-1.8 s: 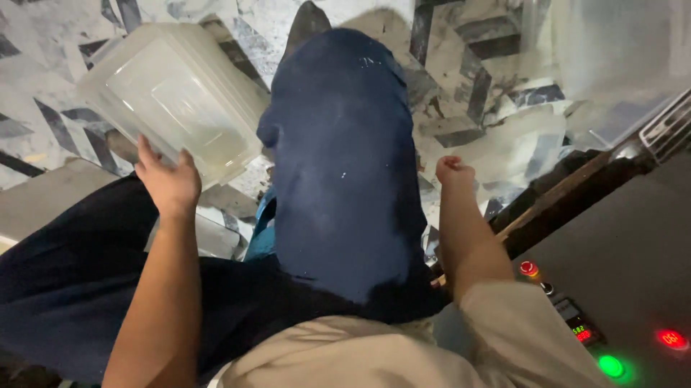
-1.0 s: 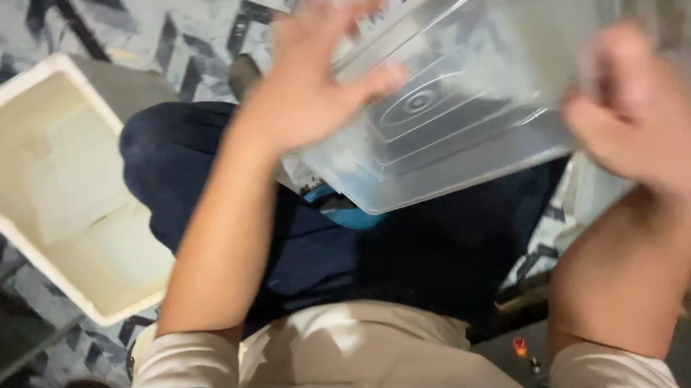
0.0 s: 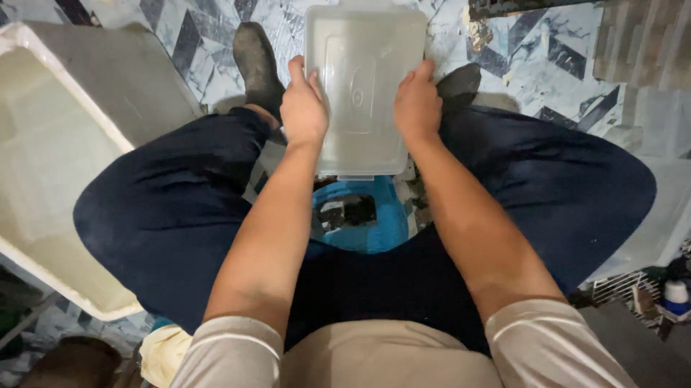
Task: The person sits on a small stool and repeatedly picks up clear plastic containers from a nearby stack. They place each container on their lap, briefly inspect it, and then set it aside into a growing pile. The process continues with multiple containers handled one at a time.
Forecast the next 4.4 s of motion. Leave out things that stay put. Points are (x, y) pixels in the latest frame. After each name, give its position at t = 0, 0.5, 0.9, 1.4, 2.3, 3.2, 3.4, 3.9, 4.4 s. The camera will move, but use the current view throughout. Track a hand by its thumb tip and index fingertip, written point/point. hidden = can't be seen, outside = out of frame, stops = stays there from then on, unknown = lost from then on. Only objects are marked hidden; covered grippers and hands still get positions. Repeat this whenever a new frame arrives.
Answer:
stack of clear plastic containers: (362, 95) (338, 93) (330, 46) (330, 46) (330, 46) (330, 46) (372, 78) stops
clear plastic container: (362, 91) (354, 83) (366, 72) (366, 72) hidden hidden hidden hidden hidden
clear plastic container: hidden hidden outside (646, 225) (425, 97) (369, 74) stops
left hand: (313, 71)/(301, 60) (318, 74)/(302, 63) (298, 64)/(277, 48) (312, 70)/(297, 48) (346, 102)/(331, 52) (313, 73)/(304, 43) (313, 66)/(305, 47) stops
right hand: (410, 71)/(420, 69) (433, 106)/(441, 97) outside (644, 287)/(653, 297) (475, 128)/(496, 106) (416, 81)/(436, 63) (419, 75)/(434, 62) (424, 66)/(437, 59) (421, 66)/(434, 59)

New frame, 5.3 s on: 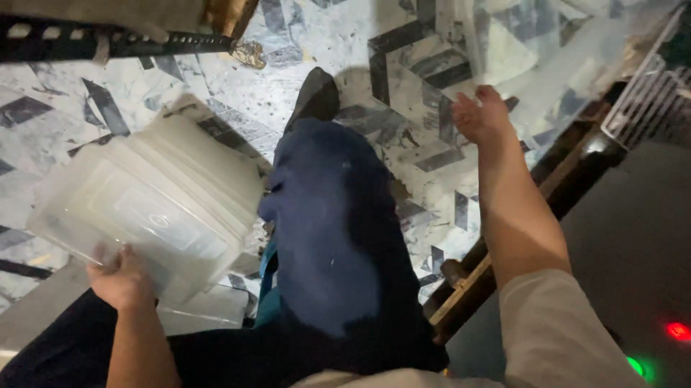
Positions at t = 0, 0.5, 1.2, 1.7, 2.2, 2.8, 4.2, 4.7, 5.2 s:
stack of clear plastic containers: (178, 194) (179, 202) (182, 232) (182, 232) (181, 223) (193, 217) (110, 208) (158, 205) (169, 208)
clear plastic container: (140, 221) (156, 225) (107, 318) hidden hidden hidden hidden hidden hidden
clear plastic container: (529, 48) (495, 60) (445, 109) (115, 271) (156, 235) (174, 224) (92, 241) (146, 209) hidden
clear plastic container: hidden hidden hidden hidden hidden hidden (432, 125) (388, 102) (126, 237)
left hand: (127, 247)/(102, 243) (132, 242)/(106, 245) outside (14, 328)/(15, 313) (63, 278)/(58, 260) (85, 267)/(79, 253) (7, 285)/(32, 264) (26, 260)/(11, 241) unknown
right hand: (479, 82)/(461, 90) (472, 100)/(459, 98) (596, 165)/(554, 173) (133, 196)/(135, 183) (172, 204)/(187, 192) (208, 199)/(208, 189) (433, 157)/(466, 157) (417, 116)/(413, 120) (302, 256)/(301, 232)

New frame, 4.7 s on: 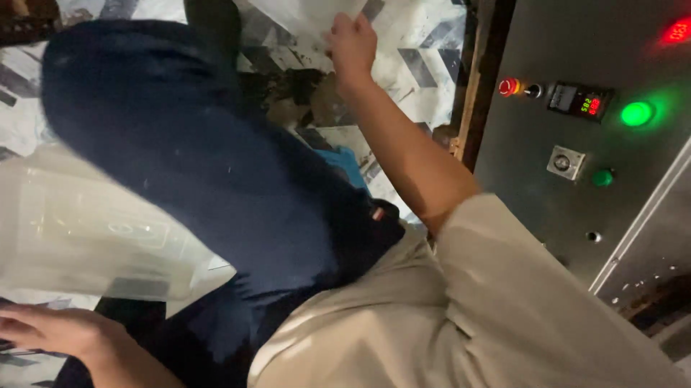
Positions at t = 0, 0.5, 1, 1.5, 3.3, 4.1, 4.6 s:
stack of clear plastic containers: (119, 221) (128, 220) (137, 220) (137, 202) (130, 202) outside (82, 325)
clear plastic container: (308, 19) outside (100, 239) (110, 218) (98, 243) outside hidden
clear plastic container: hidden hidden hidden hidden (379, 36) outside (66, 331)
right hand: (344, 22)/(343, 28) (180, 240)/(153, 219) (115, 197)/(116, 181) (129, 177)/(130, 159) (394, 58)/(411, 46) (79, 264)/(84, 236) (111, 243)/(122, 231)

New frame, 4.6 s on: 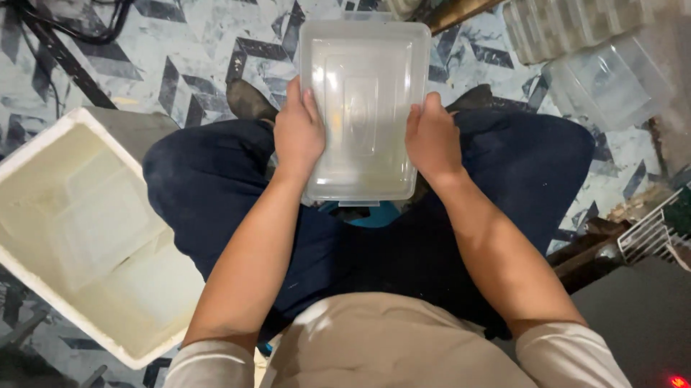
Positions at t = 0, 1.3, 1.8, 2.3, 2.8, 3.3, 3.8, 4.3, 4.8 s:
stack of clear plastic containers: (356, 119) (332, 114) (328, 105) (342, 114) (322, 131) (327, 113) (321, 117) (319, 107) (328, 108)
clear plastic container: (362, 111) (292, 122) (298, 108) (338, 114) (321, 129) hidden hidden hidden hidden
clear plastic container: (610, 84) (620, 117) (569, 127) (599, 155) (536, 27) (342, 94) (337, 106) (335, 96) hidden
clear plastic container: hidden (629, 121) (574, 130) (603, 168) (603, 201) (500, 147) (427, 94) (424, 78) (351, 93)
left hand: (309, 91)/(303, 75) (287, 92)/(282, 96) (280, 79)/(281, 94) (291, 99)/(253, 73) (524, 201)/(452, 99) (293, 119)/(273, 90) (285, 128)/(264, 96) (284, 116)/(262, 84) (280, 77)/(273, 54)
right hand: (413, 107)/(424, 109) (560, 114)/(573, 111) (563, 137)/(545, 147) (564, 186)/(553, 176) (602, 185)/(568, 155) (532, 152)/(530, 142) (471, 86)/(478, 67) (465, 62)/(471, 44) (410, 65)/(423, 47)

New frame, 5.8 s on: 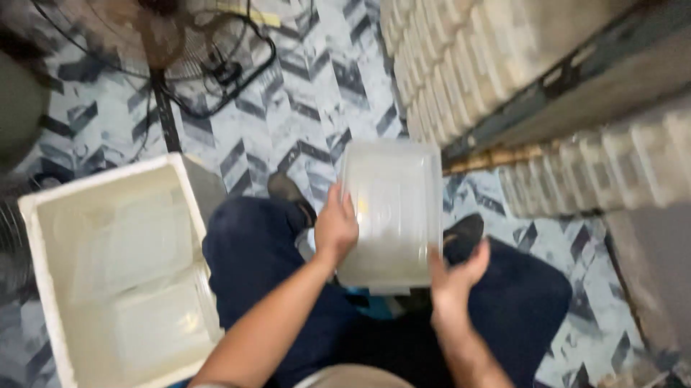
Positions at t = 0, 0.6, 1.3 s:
stack of clear plastic containers: (391, 216) (379, 73) outside
clear plastic container: (391, 213) (388, 75) hidden
left hand: (348, 195)/(339, 181) (317, 192)/(304, 183) (335, 198)/(322, 184)
right hand: (433, 247)/(472, 237) (421, 110)/(401, 109) (425, 162)/(418, 165)

